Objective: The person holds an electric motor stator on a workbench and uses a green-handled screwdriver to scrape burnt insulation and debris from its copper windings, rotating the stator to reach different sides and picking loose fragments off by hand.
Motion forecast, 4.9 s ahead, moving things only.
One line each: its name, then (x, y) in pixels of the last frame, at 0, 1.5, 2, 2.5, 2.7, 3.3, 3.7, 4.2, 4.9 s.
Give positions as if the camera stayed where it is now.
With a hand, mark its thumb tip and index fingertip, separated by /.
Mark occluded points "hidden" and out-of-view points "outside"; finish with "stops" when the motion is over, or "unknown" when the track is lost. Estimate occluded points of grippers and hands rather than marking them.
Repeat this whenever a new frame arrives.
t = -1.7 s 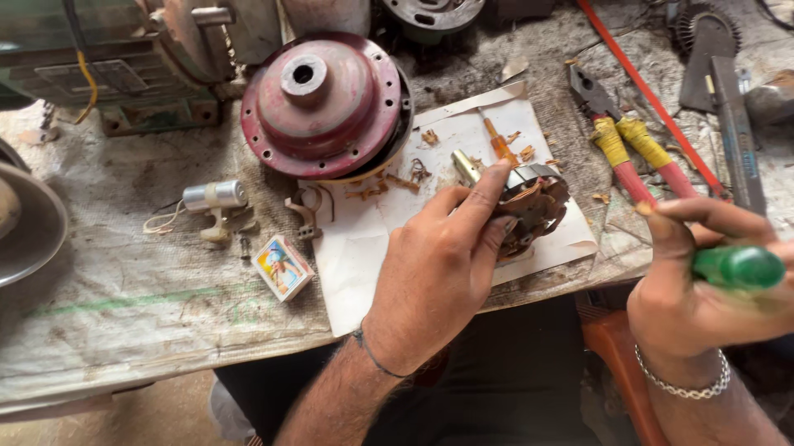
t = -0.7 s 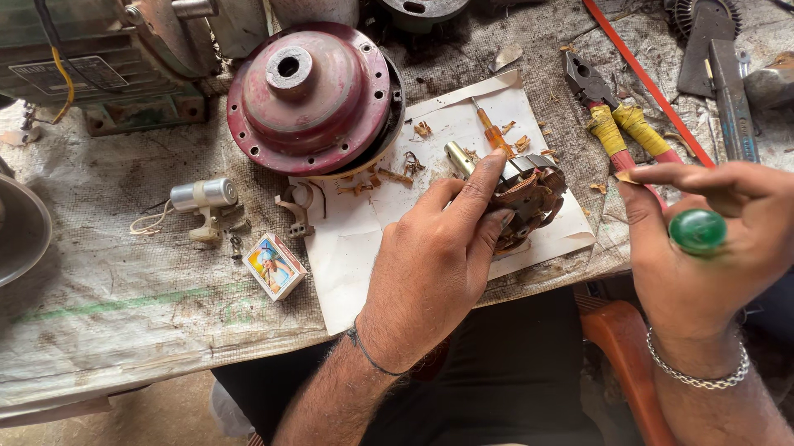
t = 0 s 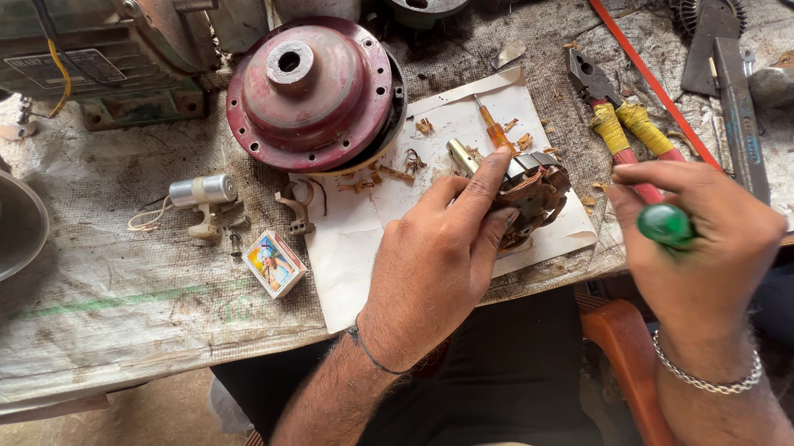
motor stator with copper windings and shaft: (528, 196) (523, 201) (493, 212) (487, 210) (507, 197) stops
green-handled screwdriver: (667, 225) (564, 315) (562, 319) (514, 312) (522, 286) (518, 280) (514, 280) (549, 290) (503, 281)
left hand: (507, 219)/(506, 147) (495, 231)/(503, 151) (456, 241)/(449, 180) (438, 244)/(451, 168) (460, 242)/(466, 168) (464, 240)/(466, 168) (465, 236)/(462, 170) stops
right hand: (618, 187)/(635, 176) (578, 317)/(524, 245) (570, 327)/(520, 258) (513, 298)/(492, 258) (527, 277)/(515, 252) (539, 261)/(538, 253) (543, 251)/(538, 248) (559, 253)/(539, 235) (545, 255)/(540, 259)

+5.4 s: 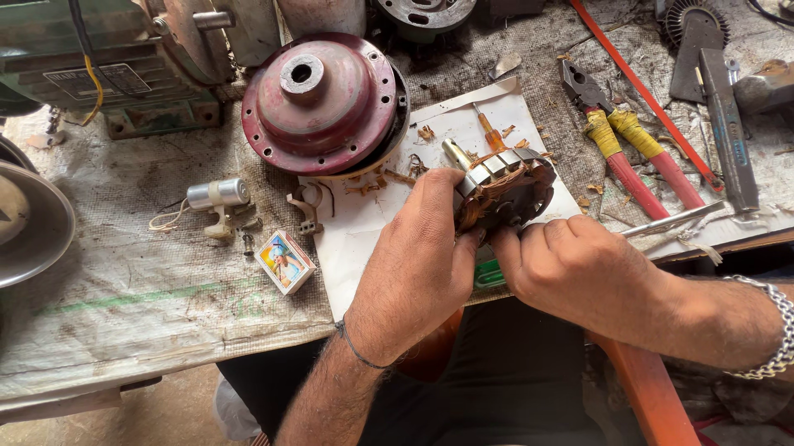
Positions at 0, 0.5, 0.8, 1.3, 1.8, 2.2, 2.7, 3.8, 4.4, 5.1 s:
green-handled screwdriver: (494, 273) (521, 270) (535, 274) (529, 269) (517, 274) (534, 275) (534, 266) (730, 209) (637, 211) (603, 193)
left hand: (470, 238)/(460, 179) (468, 236)/(458, 181) (471, 237)/(459, 182) (469, 237)/(457, 181) (466, 236)/(456, 183) (466, 237)/(453, 186) (466, 236)/(454, 186) (470, 238)/(452, 195) (473, 238)/(455, 192) (502, 210)/(469, 183)
right hand: (538, 249)/(533, 254) (538, 246)/(535, 240) (547, 251)/(519, 232) (535, 265)/(536, 240) (540, 250)/(538, 241) (528, 261)/(531, 226) (535, 266)/(518, 233) (676, 219)/(696, 211) (593, 221)/(604, 199) (594, 216)/(578, 189)

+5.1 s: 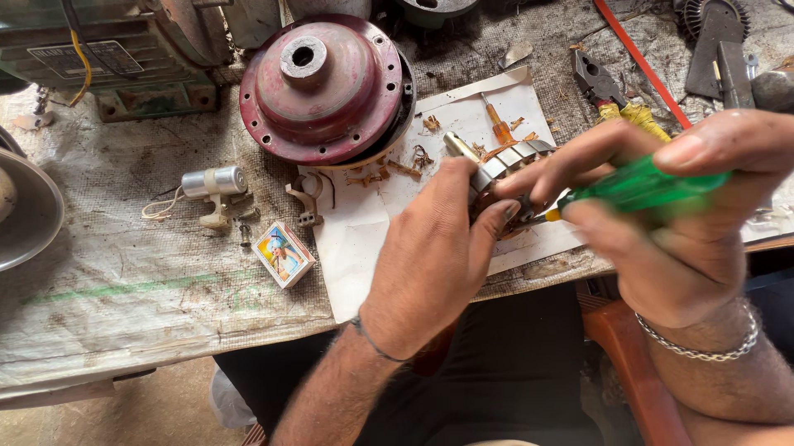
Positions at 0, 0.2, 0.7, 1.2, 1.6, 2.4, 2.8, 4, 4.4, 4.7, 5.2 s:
motor stator with copper windings and shaft: (514, 180) (523, 178) (534, 184) (524, 179) stops
green-handled screwdriver: (620, 192) (641, 204) (633, 261) (603, 314) (602, 301) (623, 242) (623, 219) (622, 228) (585, 295) (575, 300) (631, 258)
left hand: (510, 206)/(476, 177) (519, 200)/(485, 168) (527, 204)/(495, 186) (515, 201)/(484, 176) stops
right hand: (610, 216)/(593, 187) (756, 174)/(668, 185) (734, 293)/(675, 307) (608, 375)/(657, 390) (694, 381)/(669, 364) (689, 257)/(720, 274) (752, 171)/(699, 213) (665, 201)/(659, 250) (601, 377)/(660, 374) (603, 369)/(601, 355) (707, 309)/(697, 321)

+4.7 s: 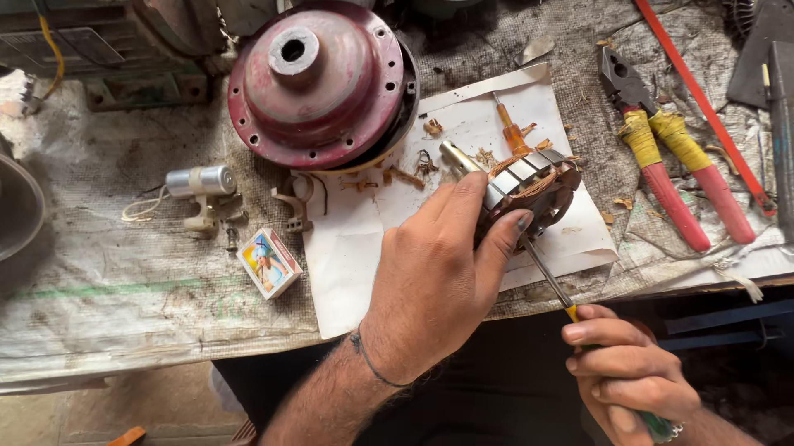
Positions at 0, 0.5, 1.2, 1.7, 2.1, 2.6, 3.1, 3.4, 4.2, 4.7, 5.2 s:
motor stator with copper windings and shaft: (530, 195) (531, 193) (529, 192) (538, 197) (529, 194) (531, 192) (530, 189) (546, 193) (537, 196) stops
green-handled screwdriver: (581, 325) (648, 286) (658, 193) (628, 315) (615, 315) (635, 278) (656, 178) (625, 296) (533, 346) (612, 320) (578, 282)
left hand: (517, 222)/(489, 184) (522, 221)/(490, 184) (524, 222)/(491, 189) (530, 224)/(497, 193) (517, 219)/(487, 189) (522, 218)/(490, 184) (525, 216)/(492, 186) (540, 228)/(506, 185) (521, 217)/(488, 183) (521, 220)/(492, 188) (517, 220)/(495, 177)
right hand: (606, 405)/(606, 387) (731, 356)/(717, 363) (672, 153)/(686, 224) (721, 400)/(693, 384) (633, 394)/(665, 395) (702, 319)/(756, 338) (701, 156)/(718, 229) (752, 364)/(720, 363) (505, 411)/(517, 402) (568, 284)/(582, 256) (549, 262)/(555, 237)

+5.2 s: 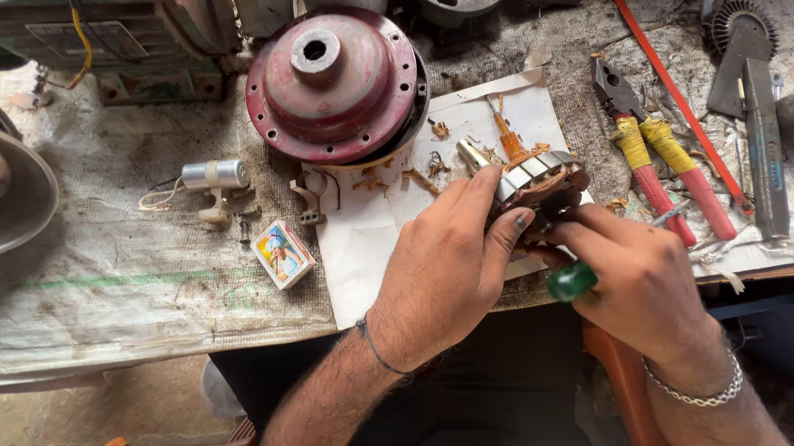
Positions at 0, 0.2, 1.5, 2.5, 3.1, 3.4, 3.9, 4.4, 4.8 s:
green-handled screwdriver: (577, 279) (579, 270) (570, 279) (566, 277) (550, 274) (564, 279) (546, 281) (577, 259) (669, 224)
right hand: (548, 260)/(555, 236) (546, 253)/(554, 232) (552, 261)/(544, 232) (567, 264)/(545, 234) (562, 250)/(551, 225) (573, 268)/(554, 230) (573, 267)/(552, 238) (566, 237)/(566, 211) (626, 206)/(646, 192)

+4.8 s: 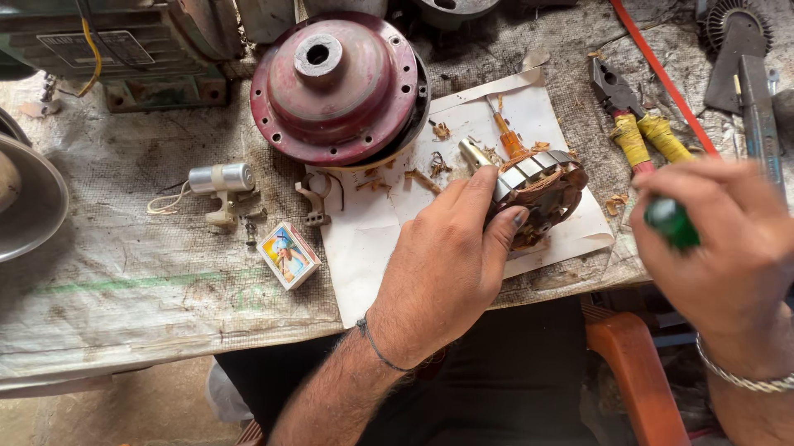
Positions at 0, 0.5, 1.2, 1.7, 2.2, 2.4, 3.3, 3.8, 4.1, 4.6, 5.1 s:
green-handled screwdriver: (671, 222) (567, 272) (595, 277) (563, 274) (544, 283) (536, 287) (631, 251) (543, 274) (601, 256) (602, 247) (629, 230)
right hand: (628, 204)/(647, 190) (560, 269)/(574, 244) (561, 272)/(601, 260) (557, 263)/(569, 252) (552, 267)/(561, 262) (549, 269)/(560, 268) (595, 231)/(606, 203) (569, 262)/(543, 235) (567, 260)/(554, 249) (557, 248)/(556, 242) (603, 216)/(626, 193)

